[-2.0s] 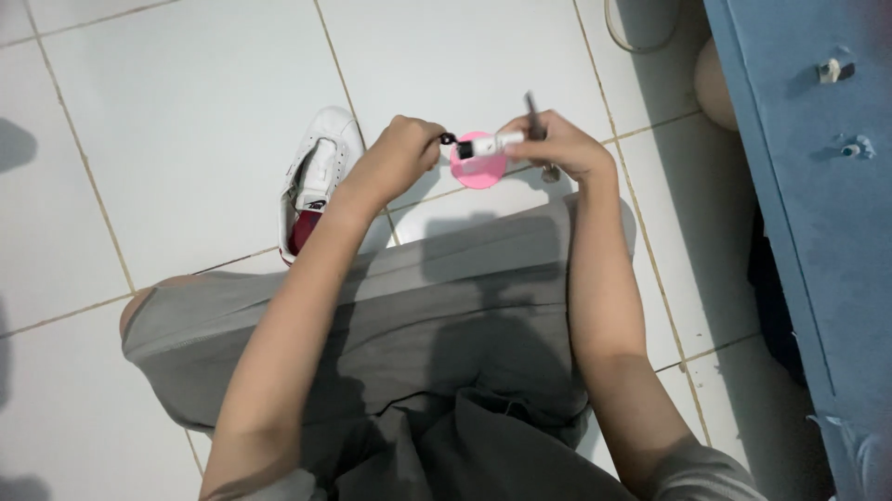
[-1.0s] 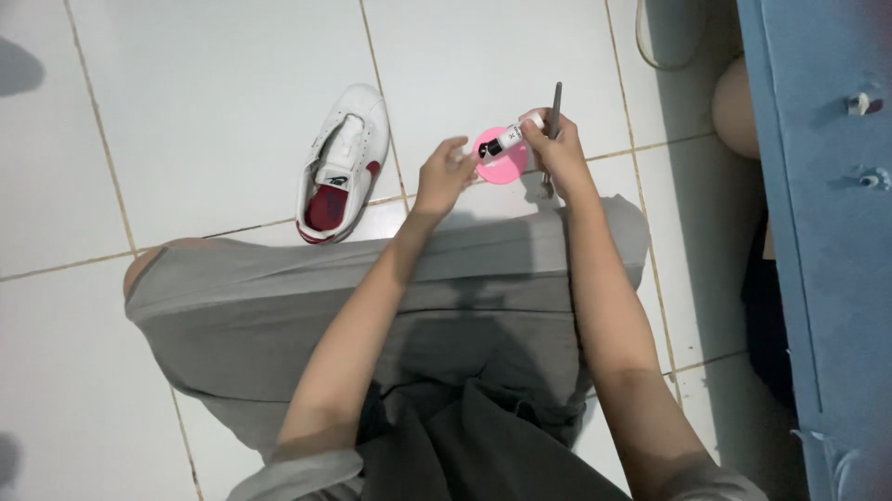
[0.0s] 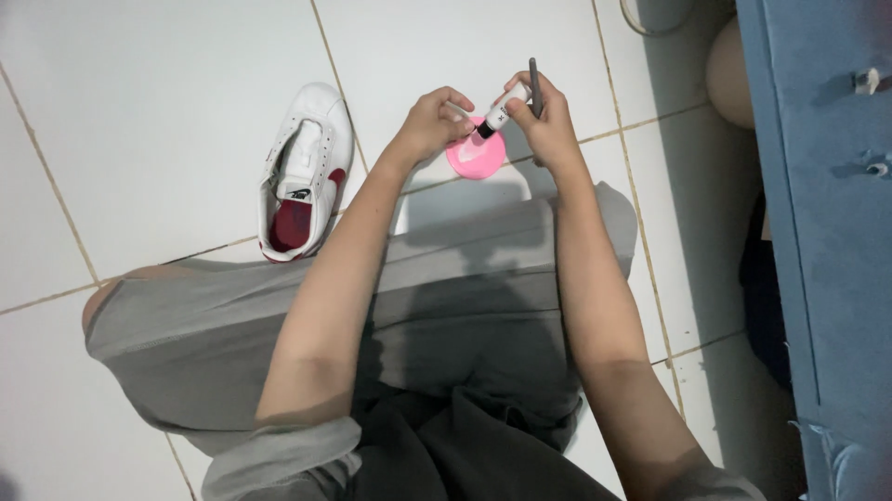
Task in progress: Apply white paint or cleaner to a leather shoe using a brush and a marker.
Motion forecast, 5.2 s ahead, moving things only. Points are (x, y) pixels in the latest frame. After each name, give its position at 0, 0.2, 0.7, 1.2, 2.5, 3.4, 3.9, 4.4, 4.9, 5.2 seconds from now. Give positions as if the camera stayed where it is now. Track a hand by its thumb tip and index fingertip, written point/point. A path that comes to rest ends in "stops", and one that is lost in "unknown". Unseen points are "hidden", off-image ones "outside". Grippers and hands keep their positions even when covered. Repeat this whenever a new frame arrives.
gray-handled brush: (537, 109) (531, 103) (530, 99) (527, 99) (522, 93) (518, 95) (514, 111) (537, 120) (544, 120) (536, 118)
left hand: (470, 126)/(469, 109) (467, 124)/(466, 110) (469, 125)/(469, 112) (469, 125)/(471, 113) (466, 116)/(466, 106) (467, 112)/(467, 110) (456, 152)/(437, 115) (471, 148)/(457, 119) (467, 126)/(475, 118) (460, 120)/(473, 106)
right hand: (505, 101)/(507, 87) (498, 97)/(502, 84) (497, 90)/(504, 85) (494, 85)/(505, 82) (492, 83)/(504, 76) (487, 80)/(504, 83) (486, 117)/(498, 99) (505, 114)/(516, 104) (516, 105)/(515, 100) (506, 114)/(508, 96)

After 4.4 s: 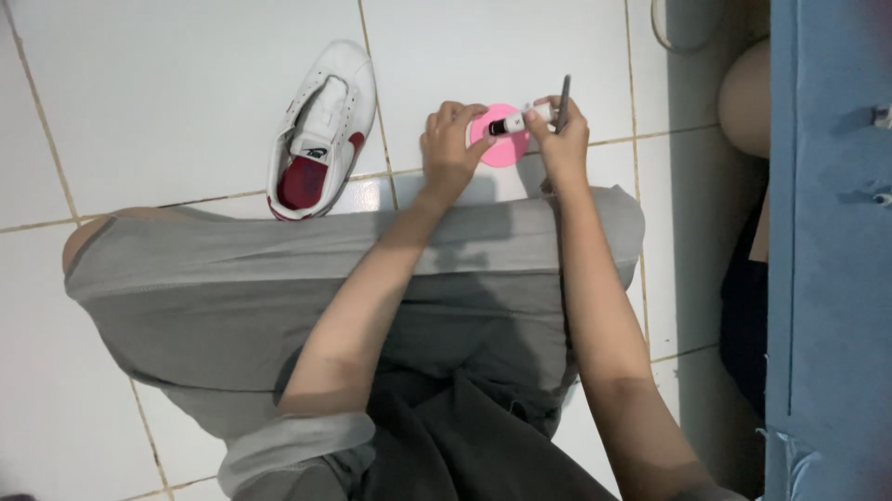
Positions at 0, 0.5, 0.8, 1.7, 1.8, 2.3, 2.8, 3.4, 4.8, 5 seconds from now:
white paint marker with black cap: (520, 121) (535, 116) (529, 106) (518, 126) (516, 124) (522, 120) (518, 115) (542, 111) (730, 82) (725, 83)
gray-handled brush: (560, 121) (569, 121) (562, 118) (532, 126) (536, 122) (549, 115) (543, 109) (563, 135) (711, 83) (709, 86)
left hand: (494, 141)/(484, 110) (493, 118)/(501, 111) (484, 111)/(499, 99) (486, 162)/(476, 115) (489, 161)/(477, 114) (489, 160)/(477, 113) (488, 162)/(477, 115) (490, 95)/(503, 89) (201, 135)/(213, 120) (208, 145)/(215, 131)
right hand: (530, 111)/(541, 102) (544, 103)/(542, 98) (532, 110)/(537, 93) (523, 123)/(526, 105) (521, 122)/(530, 109) (527, 117)/(535, 103) (526, 113)/(535, 101) (552, 96)/(543, 117) (701, 77)/(706, 93) (694, 82)/(696, 100)

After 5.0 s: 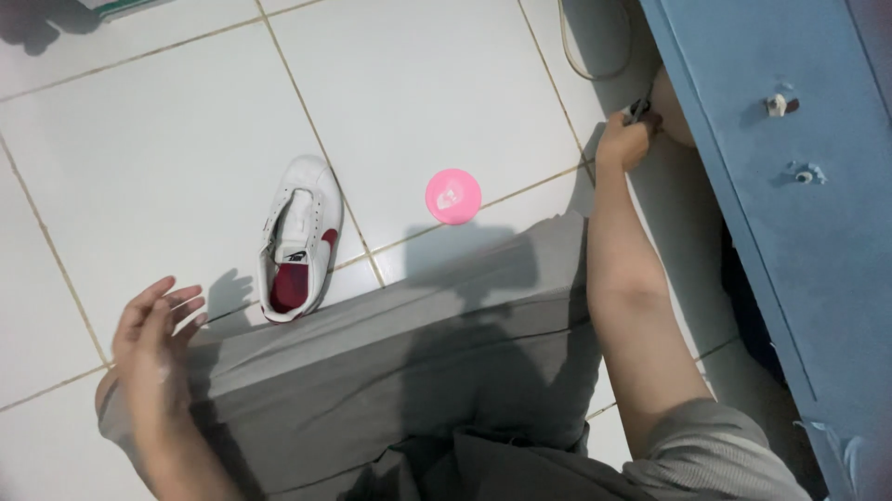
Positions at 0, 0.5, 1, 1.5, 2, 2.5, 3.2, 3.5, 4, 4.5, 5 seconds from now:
white and red leather sneaker: (300, 239) (300, 239) (308, 211) (305, 212) (307, 213) (302, 205) (217, 251) (217, 251) (217, 251) (258, 216) (263, 213)
white paint marker with black cap: (643, 111) (609, 140) stops
gray-handled brush: (634, 113) (575, 148) (472, 185) (481, 186) (488, 177) (487, 192) (489, 191) (488, 194) (482, 197) (473, 202) (472, 201)
left hand: (162, 298)/(170, 281) (286, 277)/(209, 244) (316, 300)/(234, 251) (310, 296)/(230, 253) (281, 238)/(242, 216) (264, 206)/(256, 195) (113, 251)/(123, 256) (159, 274)/(186, 280) (169, 271)/(191, 289) (249, 239)/(248, 217) (265, 229)/(265, 201)
right hand: (619, 113)/(627, 127) (579, 121)/(567, 122) (457, 171)/(463, 178) (467, 173)/(472, 178) (502, 165)/(491, 172) (501, 186)/(488, 187) (500, 185)/(493, 186) (501, 187)/(490, 190) (492, 190)/(485, 191) (484, 194)/(472, 194) (482, 193)/(475, 193)

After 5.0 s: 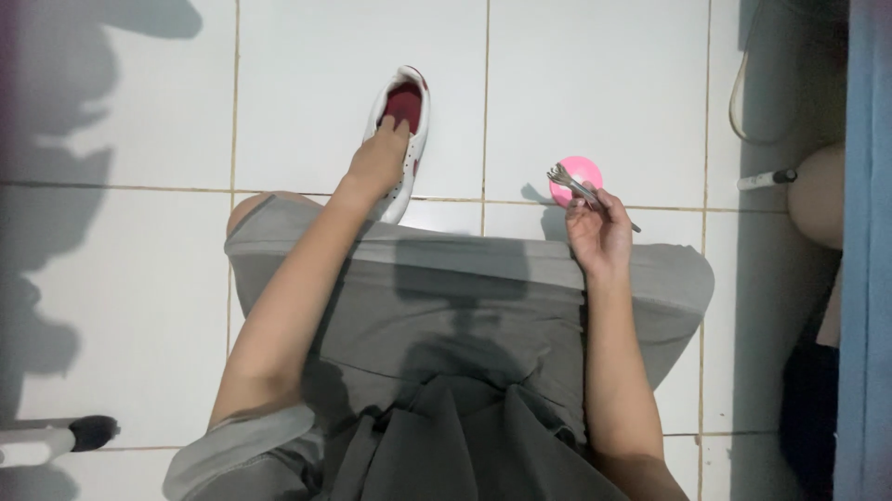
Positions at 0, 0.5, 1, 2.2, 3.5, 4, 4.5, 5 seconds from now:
gray-handled brush: (591, 196) (484, 113) (459, 112) (440, 128) (428, 124) (417, 126) (417, 121) (429, 107)
left hand: (395, 154)/(403, 131) (400, 170)/(399, 147) (402, 180)/(405, 155) (407, 181)/(409, 154) stops
right hand: (603, 192)/(597, 190) (475, 102)/(469, 104) (443, 107)/(443, 107) (429, 129)/(430, 120) (418, 123)/(419, 115) (404, 117)/(403, 111) (400, 116)/(398, 109) (419, 108)/(418, 105)

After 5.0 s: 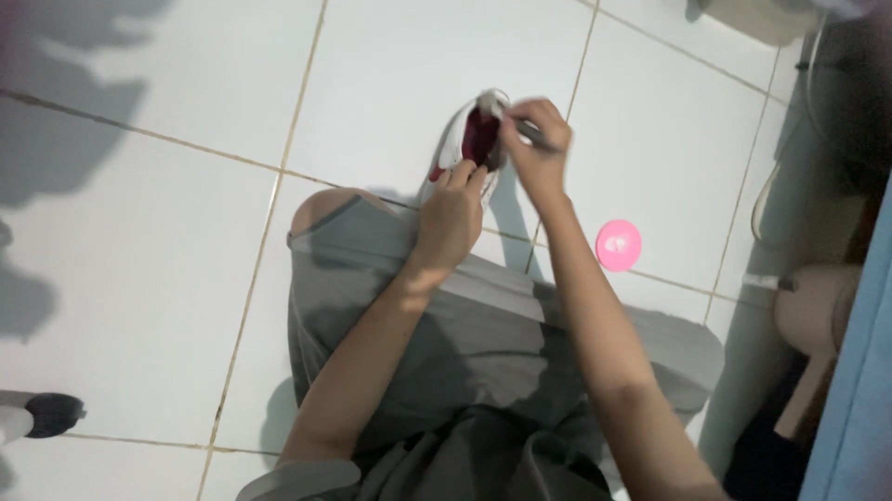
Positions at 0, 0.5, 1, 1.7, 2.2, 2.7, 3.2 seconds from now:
white and red leather sneaker: (467, 156) (477, 152) (464, 157) (445, 144) (457, 155) (468, 149) (472, 153)
gray-handled brush: (520, 127) (659, 244) (654, 263) (622, 243) (524, 204) (520, 209) (511, 208)
left hand: (478, 192)/(485, 165) (467, 112)/(475, 106) (477, 95)/(472, 101) (398, 105)/(407, 158) (415, 126)/(401, 162) (401, 108)/(420, 164) (404, 112)/(437, 176)
right hand: (509, 124)/(510, 121) (666, 236)/(660, 235) (663, 256)/(658, 252) (634, 237)/(626, 240) (555, 203)/(515, 181) (551, 201)/(522, 210) (543, 199)/(514, 206)

